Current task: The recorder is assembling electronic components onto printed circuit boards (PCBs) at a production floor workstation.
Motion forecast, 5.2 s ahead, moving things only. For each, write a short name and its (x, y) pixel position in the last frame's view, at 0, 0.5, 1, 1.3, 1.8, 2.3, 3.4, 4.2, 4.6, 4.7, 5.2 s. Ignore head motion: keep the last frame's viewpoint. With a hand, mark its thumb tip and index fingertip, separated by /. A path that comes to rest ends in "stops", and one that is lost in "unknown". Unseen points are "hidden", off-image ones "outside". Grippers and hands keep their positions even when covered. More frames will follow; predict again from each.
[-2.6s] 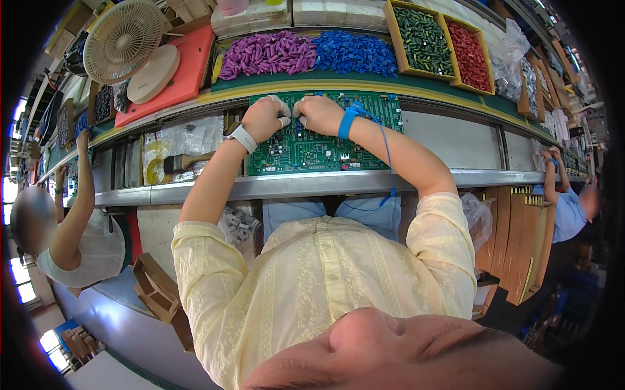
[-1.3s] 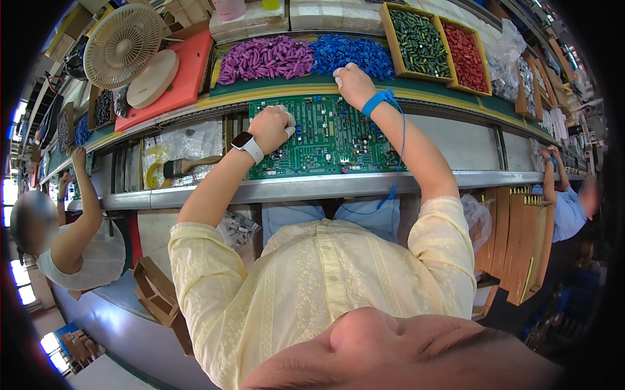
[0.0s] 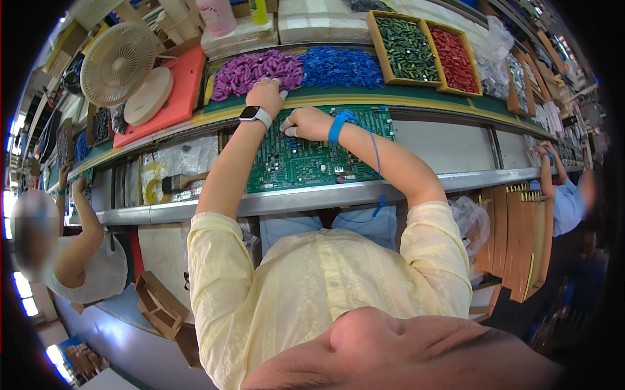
purple capacitor: hidden (260, 96) (252, 182) (252, 185) (256, 189) (260, 189) (265, 187) stops
red capacitor: hidden hidden hidden (449, 64) (337, 152) (326, 169) stops
dark green capacitor: hidden hidden hidden hidden hidden hidden hidden (325, 110) (302, 123) (302, 129) (294, 138)
left hand: (283, 91)/(277, 85) (262, 102)/(257, 100) (252, 187)/(255, 178) (251, 189)/(255, 183) (256, 190)/(260, 185) (259, 193)/(263, 186) (277, 170)/(280, 159) (310, 128)/(309, 116) (286, 141)/(286, 129) (277, 146)/(280, 135) (273, 162)/(276, 155)
right hand: (288, 134)/(285, 128) (445, 72)/(446, 67) (444, 73)/(450, 72) (444, 67)/(449, 64) (345, 155)/(337, 147) (332, 172)/(331, 165) (408, 60)/(411, 53) (332, 109)/(325, 103) (304, 128)/(301, 119) (305, 131)/(300, 122) (298, 143)/(293, 137)

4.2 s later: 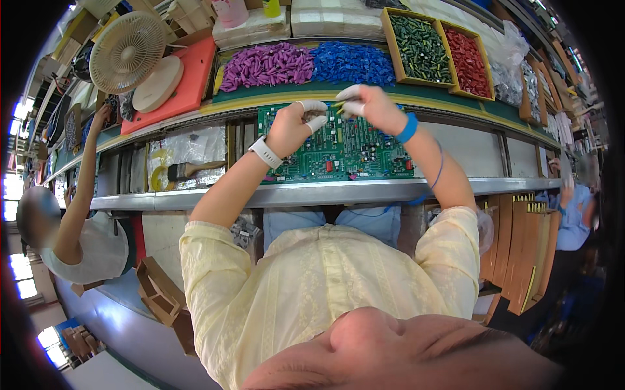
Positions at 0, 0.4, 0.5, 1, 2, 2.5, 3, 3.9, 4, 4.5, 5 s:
dark green capacitor: (339, 105) (315, 117) (315, 122) (306, 131) (300, 139) hidden hidden hidden hidden hidden hidden
small gray component: hidden hidden hidden hidden hidden hidden hidden hidden hidden (489, 215) (387, 170)
left hand: (323, 122)/(322, 110) (297, 134)/(299, 121) (288, 137)/(292, 127) (283, 153)/(287, 147) (222, 175)/(221, 162) (198, 241)/(198, 240) (205, 234)/(206, 232) (208, 240)/(209, 236) (210, 238)/(209, 235) (207, 242)/(208, 240) (206, 234)/(205, 223)
right hand: (347, 104)/(339, 98) (317, 122)/(314, 113) (317, 125)/(313, 115) (309, 136)/(305, 130) (302, 143)/(304, 140) (355, 161)/(350, 155) (483, 240)/(487, 238) (478, 228)/(480, 229) (480, 228)/(482, 229) (486, 213)/(486, 216) (394, 168)/(385, 159)

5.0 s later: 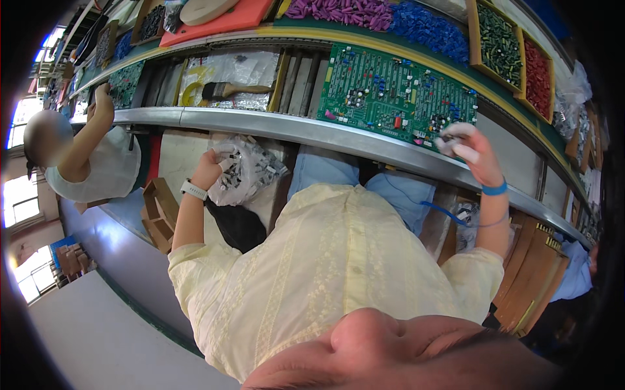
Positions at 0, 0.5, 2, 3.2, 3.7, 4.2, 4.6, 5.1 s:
green circuit board: (367, 90) (367, 90) (367, 90) (367, 90) (414, 103) (505, 140) (537, 168) (557, 178)
green circuit board: (444, 113) (444, 113) (444, 113) (444, 113) (478, 132) (535, 164) (555, 184) (565, 188)
green circuit board: hidden hidden (191, 74) (191, 74) (191, 74) (196, 78) (195, 79) (224, 76)
green circuit board: hidden hidden (153, 79) (153, 79) (153, 79) (154, 82) (156, 84) (177, 78)
small gray component: (448, 145) (390, 109) hidden hidden hidden hidden hidden hidden
small gray and white component: (225, 164) (304, 96) (329, 103) (331, 102) hidden hidden hidden hidden
left hand: (230, 161)/(232, 150) (306, 106)/(318, 78) (328, 111)/(332, 102) (323, 109)/(331, 104) (264, 64)/(262, 54) (155, 97)/(148, 88) (154, 99)/(148, 92) (167, 95)/(164, 86)
right hand: (456, 145)/(449, 133) (396, 118)/(389, 99) (342, 164)/(343, 159) (295, 143)/(291, 129) (340, 154)/(351, 122) (473, 158)/(483, 156) (519, 173)/(525, 178) (484, 97)/(486, 90)

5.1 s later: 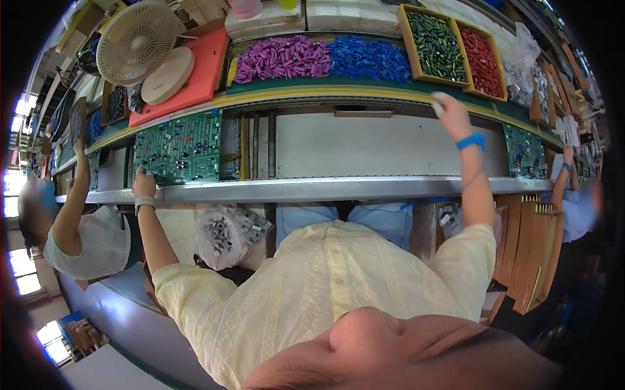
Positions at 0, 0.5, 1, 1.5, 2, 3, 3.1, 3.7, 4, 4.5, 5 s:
green circuit board: (194, 147) (203, 146) (208, 145) (267, 140) (301, 140) stops
green circuit board: (151, 156) (155, 155) (157, 154) (203, 147) (225, 141) stops
small blue capacitor: hidden hidden hidden hidden (381, 81) (307, 122) (306, 122) (304, 126) (307, 132) stops
small blue capacitor: hidden hidden hidden hidden hidden (357, 61) (357, 61) (293, 101) (294, 121) (300, 123) (301, 124)
small blue capacitor: hidden hidden hidden hidden hidden hidden hidden hidden hidden (364, 80) (326, 96)
left hand: (146, 173)/(141, 165) (155, 173)/(149, 165) (159, 172)/(152, 164) (200, 169)/(197, 158) (328, 95)/(334, 89) (350, 74)/(356, 73) (349, 72)/(356, 70) (293, 106)/(294, 99) (292, 124)/(293, 118) (299, 127)/(299, 124) (301, 128)/(299, 125)
right hand: (435, 103)/(435, 96) (398, 80)/(399, 70) (396, 80)/(397, 72) (381, 80)/(378, 71) (375, 83)/(375, 75) (307, 127)/(302, 122) (307, 126)/(303, 122) (308, 127)/(304, 124) (341, 95)/(340, 93) (363, 82)/(365, 80) (329, 98)/(328, 94)

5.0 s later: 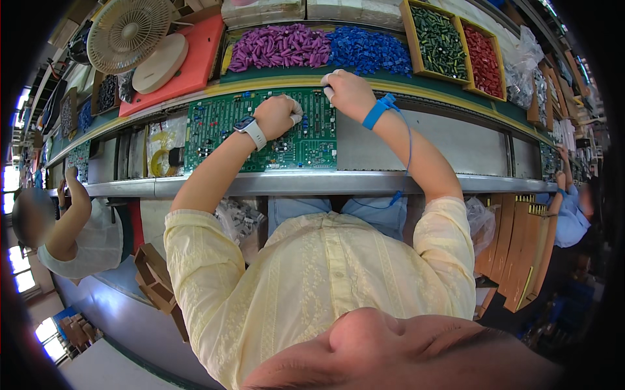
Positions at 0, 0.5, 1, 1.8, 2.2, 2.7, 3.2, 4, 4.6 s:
small blue capacitor: (325, 87) (318, 90) (302, 100) (301, 109) (301, 111) hidden hidden hidden hidden
purple capacitor: hidden hidden hidden hidden (264, 53) (258, 57) (255, 100) (266, 165) (274, 166)
red capacitor: hidden hidden hidden hidden hidden hidden hidden (486, 72) (357, 144)
left hand: (297, 118)/(296, 115) (299, 119)/(297, 116) (265, 66)/(268, 61) (268, 60)/(266, 54) (268, 56)/(266, 48) (259, 58)/(258, 49) (260, 105)/(258, 97) (259, 167)/(263, 162) (270, 168)/(273, 166)
right hand: (328, 89)/(327, 85) (320, 95)/(320, 91) (306, 104)/(301, 99) (306, 112)/(300, 109) (306, 113)/(301, 110) (402, 64)/(396, 54) (481, 83)/(483, 77) (485, 76)/(485, 70) (363, 146)/(353, 136)

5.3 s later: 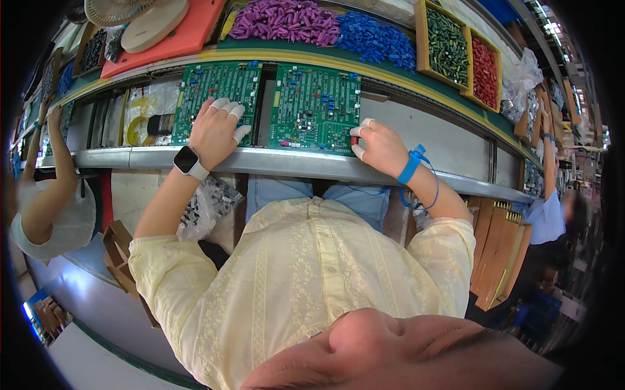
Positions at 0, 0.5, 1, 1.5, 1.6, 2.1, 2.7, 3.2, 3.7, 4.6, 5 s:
green circuit board: (217, 101) (218, 103) (226, 102) (228, 101) (228, 101) (235, 100) stops
dark green capacitor: hidden hidden hidden hidden hidden hidden (408, 63) (343, 93) (334, 102) (341, 103) (343, 106)
dark green capacitor: hidden hidden hidden hidden hidden hidden hidden (330, 90) (299, 112) (308, 122) hidden
left hand: (245, 127)/(243, 108) (248, 135)/(246, 115) (258, 138)/(258, 114) (259, 138)/(261, 114) (260, 139)/(262, 115) (260, 140)/(264, 116) (316, 110)/(324, 92) (326, 90)/(326, 85) (298, 118)/(301, 111) (305, 123)/(311, 117) (180, 149)/(175, 137)
right hand: (358, 145)/(355, 136) (357, 145)/(357, 139) (356, 143)/(356, 138) (351, 147)/(351, 136) (352, 146)/(353, 133) (429, 64)/(432, 56) (412, 64)/(410, 55) (343, 98)/(345, 78) (334, 110)/(326, 98) (346, 111)/(332, 95) (349, 111)/(340, 102)

